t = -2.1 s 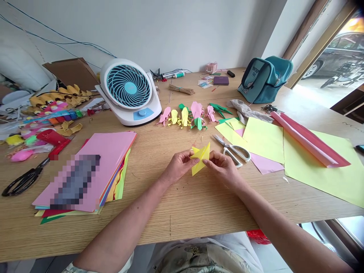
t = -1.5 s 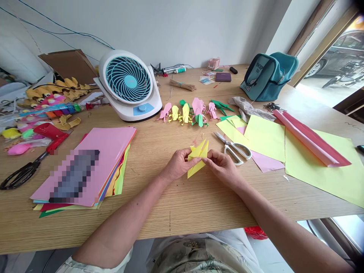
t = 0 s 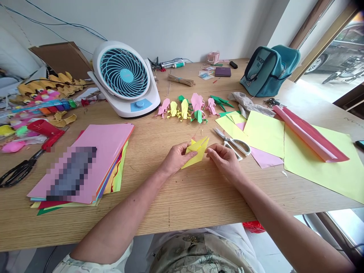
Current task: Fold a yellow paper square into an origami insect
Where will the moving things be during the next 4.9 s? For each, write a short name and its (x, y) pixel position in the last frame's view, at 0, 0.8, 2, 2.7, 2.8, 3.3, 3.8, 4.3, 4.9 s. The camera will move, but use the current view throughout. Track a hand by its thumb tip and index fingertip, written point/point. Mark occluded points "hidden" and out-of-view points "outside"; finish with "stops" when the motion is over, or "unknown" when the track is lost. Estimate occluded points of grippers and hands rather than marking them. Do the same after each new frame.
partly folded yellow origami paper: (196, 152) (195, 155) (204, 164) (204, 165) (204, 164) (204, 165) (203, 165) (205, 165) (207, 167)
left hand: (201, 154)/(198, 150) (200, 157)/(199, 146) (200, 172)/(200, 174) (201, 174)/(203, 174) (201, 173)/(204, 172) (199, 172)/(201, 175) (200, 171)/(199, 174) (205, 174)/(202, 176) (203, 174)/(202, 176)
right hand: (207, 148)/(208, 156) (198, 167)/(197, 155) (207, 171)/(206, 172) (213, 169)/(213, 175) (213, 169)/(213, 175) (210, 169)/(213, 175) (208, 170)/(211, 176) (208, 171)/(212, 175) (219, 173)/(217, 179)

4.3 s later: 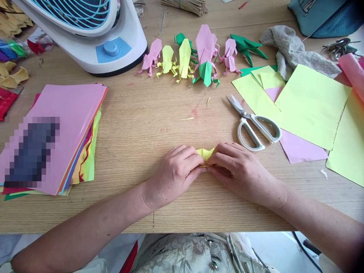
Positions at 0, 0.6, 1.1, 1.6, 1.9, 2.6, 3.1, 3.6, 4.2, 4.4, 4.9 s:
left hand: (205, 168)/(200, 170) (202, 167)/(200, 171) (203, 168)/(203, 170) (201, 163)/(200, 169) (200, 163)/(200, 169) (201, 162)/(201, 168) (198, 163)/(199, 168) (199, 167)/(198, 169) (197, 163)/(199, 169) stops
right hand: (209, 165)/(214, 170) (225, 171)/(221, 176) (223, 171)/(220, 176) (222, 167)/(221, 171) (222, 166)/(223, 171) (225, 167)/(226, 171) (224, 165)/(227, 170) stops

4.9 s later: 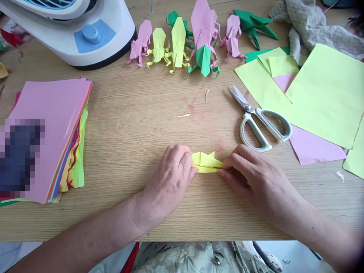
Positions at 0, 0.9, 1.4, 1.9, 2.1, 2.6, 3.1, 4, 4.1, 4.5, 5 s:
left hand: (194, 165)/(192, 169) (194, 166)/(194, 164) (185, 190)/(197, 177) (189, 193)/(199, 173) (190, 193)/(200, 175) (195, 174)/(199, 174) (194, 167)/(193, 174) (197, 188)/(205, 175) (197, 191)/(207, 174) stops
right hand: (222, 170)/(227, 174) (217, 171)/(221, 174) (217, 170)/(223, 174) (218, 170)/(223, 174) (217, 170)/(223, 174) (218, 172)/(222, 176) (218, 171)/(222, 176) (222, 173)/(224, 177) (225, 174)/(227, 179) (228, 174)/(232, 181) (230, 173)/(233, 180)

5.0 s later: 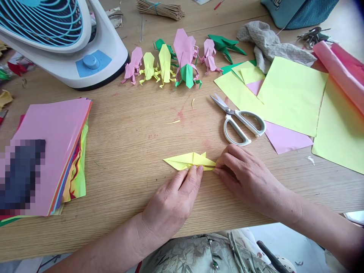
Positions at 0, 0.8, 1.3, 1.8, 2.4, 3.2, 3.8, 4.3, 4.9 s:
left hand: (190, 187)/(202, 170) (198, 190)/(201, 167) (198, 191)/(201, 168) (197, 190)/(206, 167) (204, 200)/(210, 169) (210, 205)/(210, 167) (209, 198)/(203, 168) (212, 194)/(201, 167) (209, 191)/(203, 168)
right hand: (218, 168)/(222, 174) (214, 195)/(205, 173) (213, 193)/(208, 170) (214, 193)/(208, 170) (215, 195)/(210, 172) (214, 194)/(214, 169) (215, 191)/(216, 169) (214, 192)/(215, 168) (213, 192)/(212, 168)

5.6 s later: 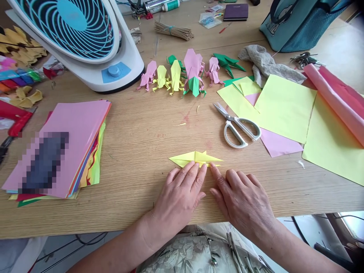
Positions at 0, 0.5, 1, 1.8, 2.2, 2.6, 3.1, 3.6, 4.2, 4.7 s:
left hand: (202, 189)/(205, 167) (190, 185)/(194, 167) (193, 189)/(196, 167) (205, 190)/(200, 165) (205, 192)/(200, 164) (198, 188)/(198, 170) (178, 180)/(186, 167) (177, 184)/(186, 169) stops
right hand: (213, 188)/(212, 166) (214, 187)/(212, 166) (214, 188)/(211, 165) (212, 187)/(210, 167) (210, 186)/(206, 168) (208, 184)/(199, 168) (204, 184)/(195, 169) (200, 183)/(194, 166) stops

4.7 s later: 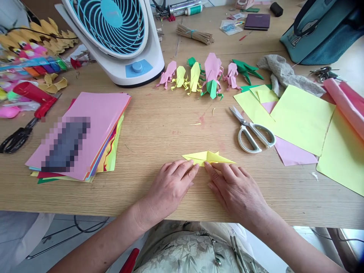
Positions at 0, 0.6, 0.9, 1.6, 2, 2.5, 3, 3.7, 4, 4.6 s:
partly folded yellow origami paper: (208, 158) (207, 159) (209, 160) (211, 155) (213, 160) (203, 160) (207, 163) stops
left hand: (191, 179)/(200, 167) (188, 185)/(198, 168) (198, 183)/(206, 167) (201, 162)/(210, 157) (205, 170)/(208, 162) (194, 157)/(204, 156) (202, 175)/(205, 166) (203, 173)/(203, 174) (202, 174)/(200, 179) (204, 172)/(202, 176)
right hand: (211, 181)/(207, 164) (212, 187)/(209, 168) (215, 191)/(211, 173) (222, 175)/(212, 165) (226, 186)/(217, 187) (215, 163)/(212, 164) (215, 166)/(214, 169) (213, 174)/(212, 177) stops

